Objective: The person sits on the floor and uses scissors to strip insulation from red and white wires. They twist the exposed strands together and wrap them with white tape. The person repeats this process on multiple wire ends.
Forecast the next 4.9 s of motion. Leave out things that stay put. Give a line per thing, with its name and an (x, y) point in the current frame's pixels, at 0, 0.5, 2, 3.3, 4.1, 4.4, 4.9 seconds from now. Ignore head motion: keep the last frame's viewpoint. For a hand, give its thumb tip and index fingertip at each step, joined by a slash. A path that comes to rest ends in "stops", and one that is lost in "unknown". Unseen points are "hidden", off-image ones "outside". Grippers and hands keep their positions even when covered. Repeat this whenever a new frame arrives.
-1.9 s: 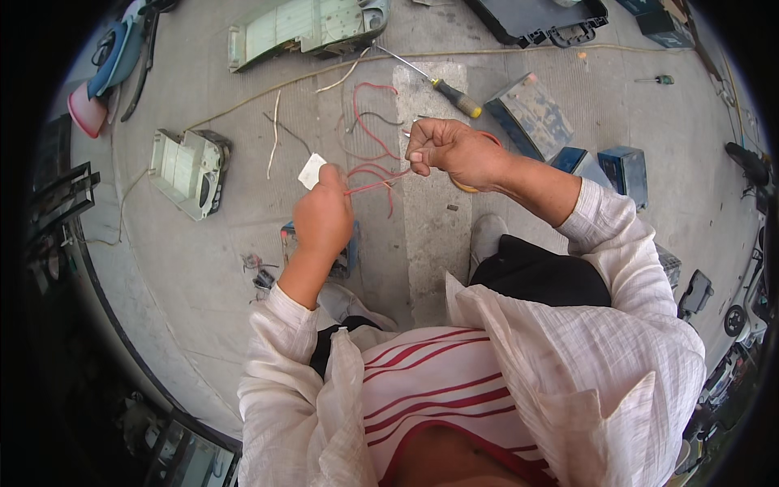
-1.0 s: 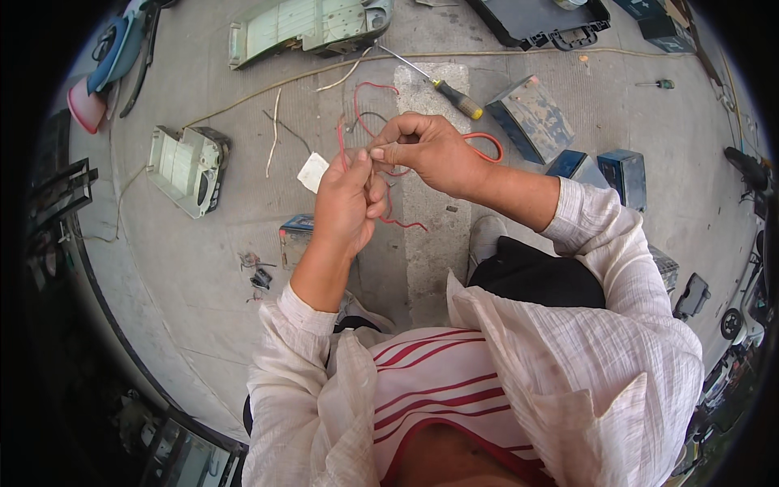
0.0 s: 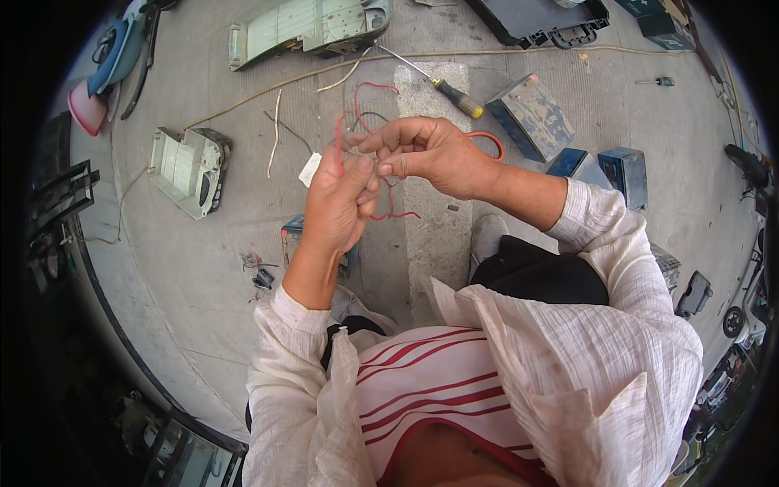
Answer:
short red wire: (346, 180) (350, 180) (344, 174) (197, 242) (186, 236) (204, 227) (202, 241)
left hand: (366, 155)/(362, 138) (370, 152)/(378, 147) (353, 149)/(366, 150) (177, 207)/(189, 199) (187, 221)/(193, 220) (203, 220)/(209, 216) (220, 221)/(230, 219)
right hand: (383, 167)/(366, 150) (385, 154)/(380, 157) (373, 195)/(374, 181) (236, 228)/(218, 224) (271, 211)/(261, 180) (178, 190)/(165, 179) (184, 221)/(177, 222)

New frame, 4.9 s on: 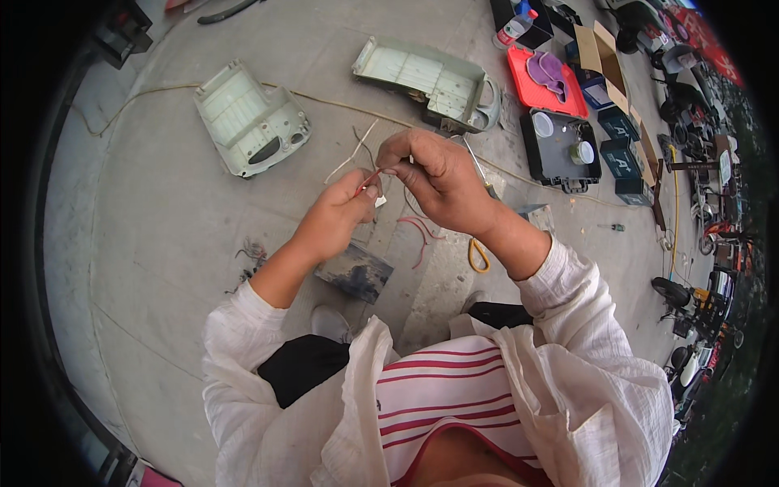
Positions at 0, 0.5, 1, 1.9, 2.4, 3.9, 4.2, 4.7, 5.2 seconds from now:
short red wire: (357, 192) (363, 202) (336, 191) (321, 194) (329, 203) (338, 194) (340, 197) stops
left hand: (373, 190)/(377, 195) (373, 202)/(370, 210) (349, 169)/(357, 175) (339, 169)/(344, 171) (342, 173)/(347, 175) (355, 187)/(361, 188) (358, 190)/(364, 189) stops
right hand: (395, 166)/(397, 161) (425, 147)/(426, 149) (387, 183)/(387, 182) (365, 175)/(361, 173) (347, 203)/(348, 204) (398, 170)/(399, 158) (396, 172)/(400, 163) (394, 166)/(390, 158) (391, 178)/(395, 174)

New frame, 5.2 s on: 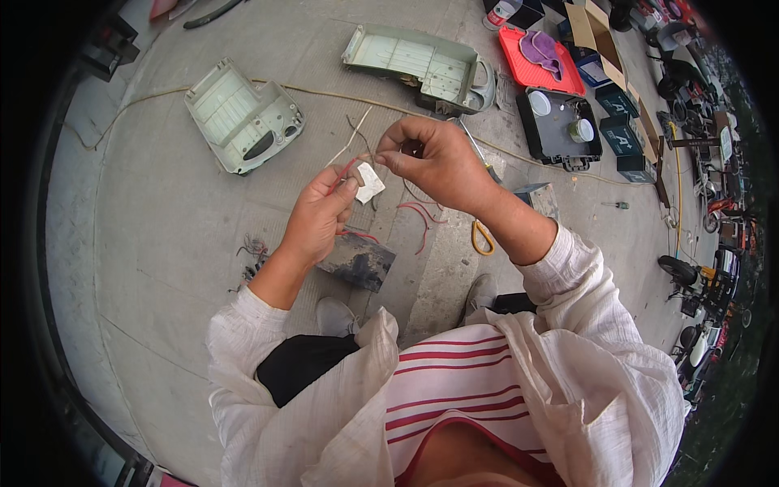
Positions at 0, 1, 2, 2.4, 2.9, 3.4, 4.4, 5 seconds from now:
short red wire: (338, 186) (346, 202) (335, 198) (335, 199) (363, 200) (340, 204) (341, 203) (347, 200)
left hand: (354, 180)/(359, 181) (349, 201)/(351, 192) (344, 191)/(338, 188) (345, 192)/(339, 190) (369, 205)/(362, 208) (357, 198)/(354, 208) (359, 201)/(351, 208) (359, 204)/(355, 210)
right hand: (383, 160)/(388, 157) (408, 187)/(406, 180) (388, 185)/(387, 175) (391, 182)/(392, 177) (393, 173)/(397, 171) (400, 157)/(405, 158) (400, 176)/(392, 164) (393, 185)/(382, 176)

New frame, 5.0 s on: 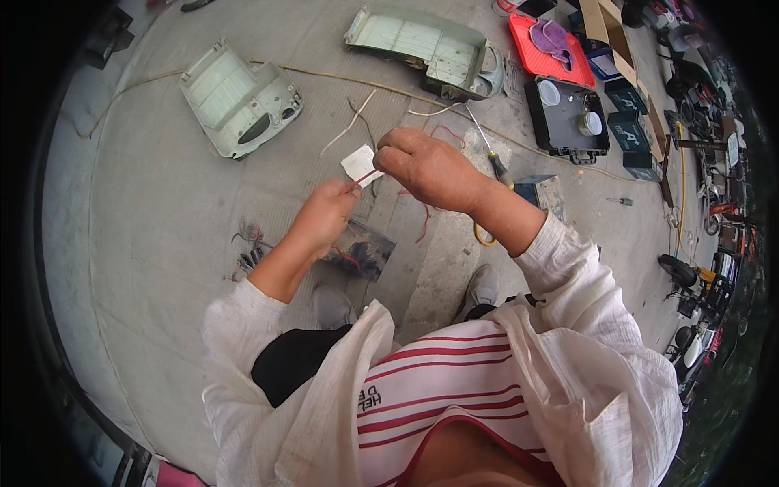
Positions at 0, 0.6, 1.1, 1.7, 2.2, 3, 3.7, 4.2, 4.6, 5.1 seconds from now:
short red wire: (348, 190) (411, 226) (417, 218) (482, 189) (487, 191) (492, 188) (485, 195) (453, 199) (471, 201) (467, 208)
left hand: (361, 194)/(357, 200) (410, 233)/(409, 237) (423, 225)/(419, 231) (489, 177)/(489, 182) (498, 181)/(497, 186) (497, 197)/(496, 196) (481, 198)/(480, 205) (469, 200)/(462, 205) (463, 203)/(455, 207) (459, 206)/(452, 205)
right hand: (397, 174)/(386, 165) (442, 214)/(438, 211) (517, 186)/(516, 185) (509, 196)/(508, 192) (515, 187)/(516, 184) (531, 184)/(532, 177) (530, 194)/(535, 186) (526, 198)/(530, 190) (517, 208)/(519, 201) (504, 201)/(505, 200)

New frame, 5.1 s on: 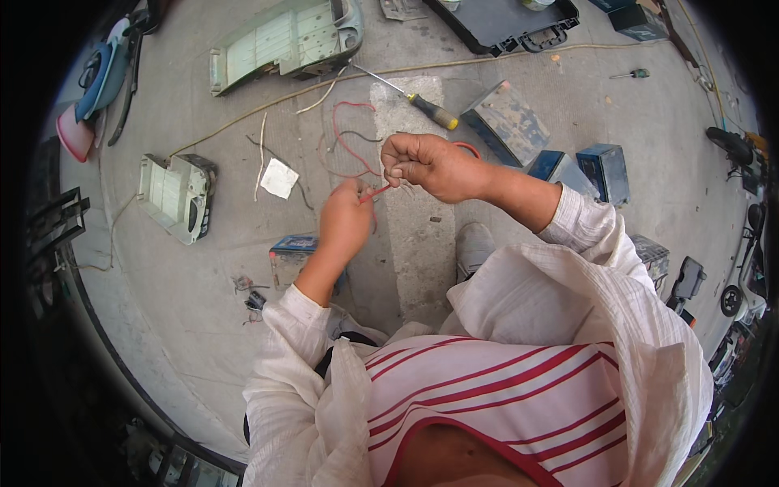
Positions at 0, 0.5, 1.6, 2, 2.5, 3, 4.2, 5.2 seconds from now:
short red wire: (364, 198) (370, 201) (360, 193) (376, 209) (333, 208) (344, 198) (348, 197) (362, 202)
left hand: (368, 192)/(364, 192) (376, 190)/(370, 192) (373, 191)/(376, 199) (395, 204)/(395, 210) (349, 198)/(354, 204) (359, 187)/(364, 193) (353, 186)/(349, 186) (382, 183)/(378, 192)
right hand: (393, 174)/(394, 173) (404, 172)/(405, 172) (392, 174)/(390, 163) (381, 181)/(382, 180) (412, 156)/(413, 157) (390, 174)/(387, 154) (391, 180)/(388, 172) (388, 170)/(386, 153)

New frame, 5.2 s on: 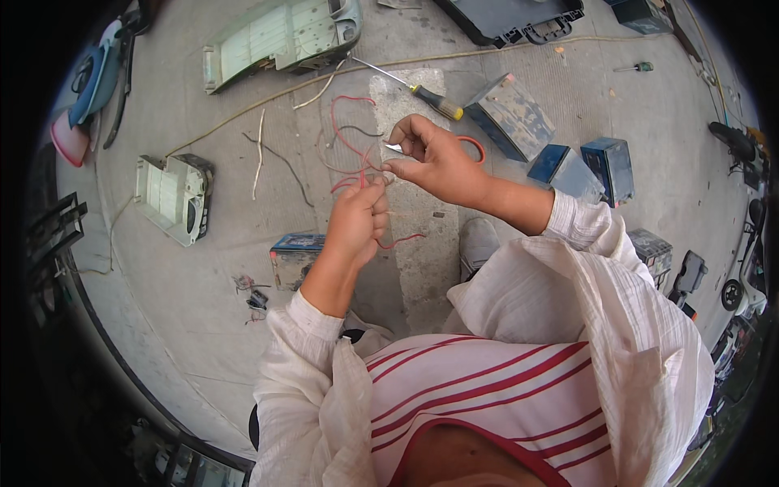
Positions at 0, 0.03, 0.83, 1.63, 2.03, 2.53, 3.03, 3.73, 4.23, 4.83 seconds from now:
short red wire: (364, 201) (364, 201) (373, 205) (382, 210) (361, 214) (356, 194) (355, 191) (363, 192) (373, 198) (350, 189)
left hand: (384, 181)/(381, 191) (381, 180)/(377, 190) (391, 183)/(384, 194) (401, 189)/(392, 201) (369, 183)/(371, 190) (366, 164)/(374, 166) (369, 167)/(375, 170) (377, 169)/(381, 174) (389, 180)/(396, 185) (358, 158)/(367, 161)
right hand: (390, 168)/(388, 150) (393, 166)/(392, 146) (387, 170)/(389, 161) (394, 164)/(395, 153) (502, 30)/(508, 28) (392, 170)/(389, 162) (390, 165)/(385, 155) (386, 145)/(391, 133) (404, 114)/(411, 107) (391, 174)/(389, 166)

